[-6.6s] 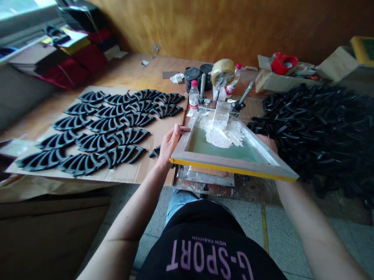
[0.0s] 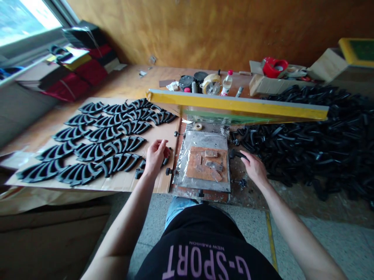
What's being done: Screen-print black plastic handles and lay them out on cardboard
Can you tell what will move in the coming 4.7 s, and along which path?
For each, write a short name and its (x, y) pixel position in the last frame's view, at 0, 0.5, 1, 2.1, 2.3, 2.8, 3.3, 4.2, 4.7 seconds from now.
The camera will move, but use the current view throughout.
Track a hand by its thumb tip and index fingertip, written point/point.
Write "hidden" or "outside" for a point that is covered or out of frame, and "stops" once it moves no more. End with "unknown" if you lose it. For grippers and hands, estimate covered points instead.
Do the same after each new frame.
screen printing frame with yellow edge: (228, 110) (218, 139) (208, 159) (227, 133) (240, 111) stops
small ink squeegee: (212, 130) (212, 130) (208, 142) (215, 105) stops
black plastic handle: (147, 166) (147, 166) (147, 166) (147, 166) (147, 166) (147, 166) (145, 164) (146, 140) hidden
black plastic handle: (139, 173) (139, 173) (139, 173) (139, 173) (139, 173) (139, 173) (135, 170) (136, 144) hidden
bunch of black plastic handles: (166, 154) (166, 154) (166, 154) (166, 154) (166, 154) (166, 154) (160, 154) (161, 133) (160, 125)
black plastic handle: (238, 154) (209, 162) hidden (212, 159) stops
left hand: (167, 140)/(168, 143) (165, 126)/(176, 133) (183, 165)/(181, 157) (162, 121)/(177, 122) (166, 112)/(176, 109) (157, 176)/(158, 174) (151, 171)/(150, 168) (148, 146)/(152, 145) (152, 135)/(155, 136)
right hand: (242, 159)/(239, 152) (219, 164)/(214, 157) (210, 147)/(209, 145) (246, 129)/(244, 127) (229, 151)/(227, 152) (169, 165)/(168, 166) (153, 170)/(153, 165) (154, 145)/(156, 144) (153, 134)/(154, 130)

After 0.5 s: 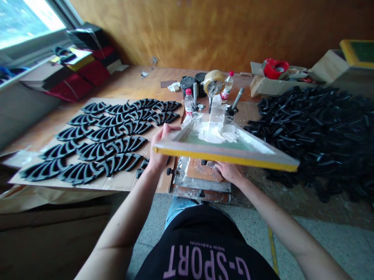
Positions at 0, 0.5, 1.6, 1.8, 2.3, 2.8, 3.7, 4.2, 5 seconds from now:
screen printing frame with yellow edge: (219, 140) (209, 159) (228, 134) (241, 111) stops
small ink squeegee: (217, 111) (209, 142) (217, 107) stops
black plastic handle: (149, 166) (149, 166) (149, 166) (149, 166) (149, 166) (147, 163) (148, 140) hidden hidden
black plastic handle: (140, 172) (140, 172) (140, 172) (140, 172) (140, 172) (137, 170) (138, 144) hidden hidden
bunch of black plastic handles: (159, 156) (159, 156) (159, 156) (159, 156) (159, 156) (129, 149) (135, 127) (146, 114) hidden
left hand: (167, 127)/(178, 133) (184, 165)/(182, 158) (165, 121)/(179, 122) (168, 112)/(178, 109) (158, 175)/(159, 173) (152, 171)/(151, 167) (150, 146)/(153, 145) (154, 135)/(156, 136) (176, 161)/(173, 159)
right hand: (220, 164)/(216, 158) (212, 147)/(210, 145) (247, 130)/(245, 128) (230, 152)/(228, 153) (171, 165)/(169, 166) (154, 169)/(154, 165) (155, 145)/(158, 144) (154, 134)/(156, 131) (305, 169)/(311, 172)

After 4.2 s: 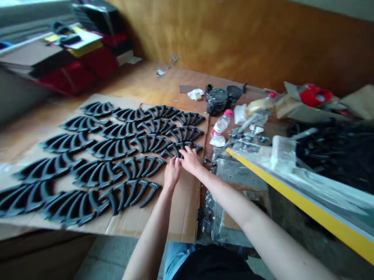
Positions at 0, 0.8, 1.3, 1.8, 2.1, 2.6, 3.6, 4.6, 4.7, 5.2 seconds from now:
screen printing frame with yellow edge: (304, 183) (304, 183) (304, 183) (304, 183) (304, 183) (304, 183) (304, 183) (330, 230) (294, 229) (255, 207)
small ink squeegee: (283, 153) (283, 153) (283, 153) (283, 153) (283, 153) (283, 153) (283, 153) (283, 153) (283, 153) (275, 221)
bunch of black plastic handles: (187, 148) hidden hidden hidden hidden hidden (195, 157) stops
black plastic handle: (253, 203) (253, 203) (253, 203) (253, 203) (255, 202) (268, 209) (202, 204) stops
black plastic handle: hidden outside (337, 223) (340, 228) (309, 215) (295, 213) (299, 233) hidden hidden hidden
left hand: (178, 160)/(179, 158) (218, 212)/(208, 200) (230, 206)/(218, 197) (252, 204)/(248, 201) (268, 216)/(267, 210) (270, 214)/(269, 207) (199, 207)/(199, 199) (259, 208)/(251, 196) (245, 215)/(238, 203) (224, 209)/(216, 196)
right hand: (179, 159)/(179, 153) (352, 222)/(356, 224) (312, 209)/(312, 207) (316, 216)/(323, 209) (286, 206)/(285, 198) (278, 204)/(276, 201) (272, 221)/(273, 214) unknown

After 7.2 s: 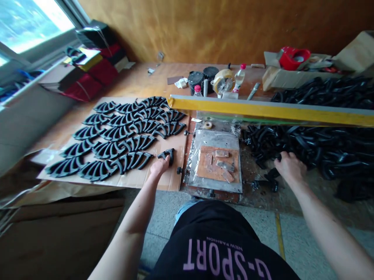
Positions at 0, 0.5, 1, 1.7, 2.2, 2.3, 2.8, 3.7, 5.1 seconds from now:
screen printing frame with yellow edge: (254, 114) (254, 114) (225, 158) (219, 157) (222, 159) (226, 156) (248, 111) (248, 111) (219, 158)
small ink squeegee: (229, 110) (229, 110) (229, 110) (226, 165) (224, 132) (225, 127) hidden hidden (220, 160)
black plastic handle: (279, 158) (220, 158) hidden hidden hidden hidden (219, 156) (160, 160) (160, 162)
left hand: (171, 156)/(168, 162) (179, 110)/(193, 116) (188, 153)/(193, 150) (194, 164)/(191, 157) (191, 158)/(190, 152) (183, 149)/(191, 148) (206, 148)/(211, 150) (171, 148)/(170, 155) (195, 163)/(192, 157)
right hand: (275, 160)/(277, 157) (224, 161)/(217, 158) (255, 147)/(249, 144) (229, 165)/(225, 166) (227, 137)/(226, 124) (243, 124)/(245, 115) (223, 159)/(224, 160) (244, 163)/(239, 156) (225, 164)/(219, 164)

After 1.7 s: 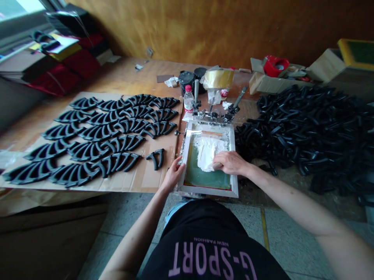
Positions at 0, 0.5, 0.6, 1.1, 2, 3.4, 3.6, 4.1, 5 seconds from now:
screen printing frame with yellow edge: (209, 157) (212, 159) (216, 156) (237, 113) (237, 113) (209, 158) (209, 157) (234, 121) (237, 113)
small ink squeegee: (216, 164) (214, 133) (216, 128) hidden hidden (210, 160) (213, 158) (216, 133) (216, 133)
black plastic handle: hidden hidden hidden (210, 156) (148, 161) stops
black plastic handle: hidden hidden hidden hidden (231, 159) hidden hidden (214, 159) (144, 170)
left hand: (185, 164)/(182, 158) (181, 159)/(181, 153) (174, 149)/(182, 149) (197, 148)/(202, 150) (160, 149)/(160, 155) (185, 163)/(183, 158) (185, 162)/(182, 157) (169, 110)/(183, 110) (148, 168)/(152, 177)
right hand: (219, 164)/(215, 166) (217, 137)/(216, 124) (232, 125)/(234, 116) (213, 159)/(215, 160) (233, 162)/(228, 156) (215, 163)/(210, 164) (210, 160)/(206, 157) (225, 153)/(229, 154) (265, 169)/(260, 168)

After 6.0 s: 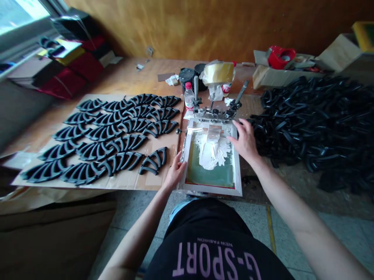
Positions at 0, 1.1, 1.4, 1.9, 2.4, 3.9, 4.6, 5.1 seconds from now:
screen printing frame with yellow edge: (212, 155) (216, 154) (240, 111) (244, 104) (244, 104) (244, 104) (244, 104) (222, 113)
black plastic handle: (164, 153) (164, 153) (164, 153) (164, 153) (160, 151) (165, 141) (171, 143) (171, 143)
black plastic handle: (158, 156) (158, 156) (158, 156) (158, 156) (156, 157) (163, 145) stops
black plastic handle: (153, 161) (153, 161) (153, 161) (153, 161) (150, 164) (156, 146) stops
black plastic handle: (148, 169) (148, 169) (148, 169) (148, 169) (145, 169) (150, 148) stops
black plastic handle: hidden hidden (215, 157) (178, 167) (147, 176) (145, 150) stops
black plastic handle: (256, 180) (256, 180) (256, 180) (256, 180) (256, 180) (256, 180) (257, 168) (211, 157)
left hand: (186, 162)/(182, 153) (174, 149)/(182, 148) (164, 111)/(180, 109) (178, 167)/(187, 171) (148, 173)/(155, 180) (155, 159)/(148, 156) (175, 152)/(172, 148) (165, 109)/(179, 118)
right hand: (230, 136)/(232, 126) (228, 120)/(229, 109) (229, 146)/(232, 147) (185, 168)/(188, 169) (153, 168)/(155, 165) (160, 155)/(160, 148) (257, 171)/(254, 166) (216, 161)/(210, 157)

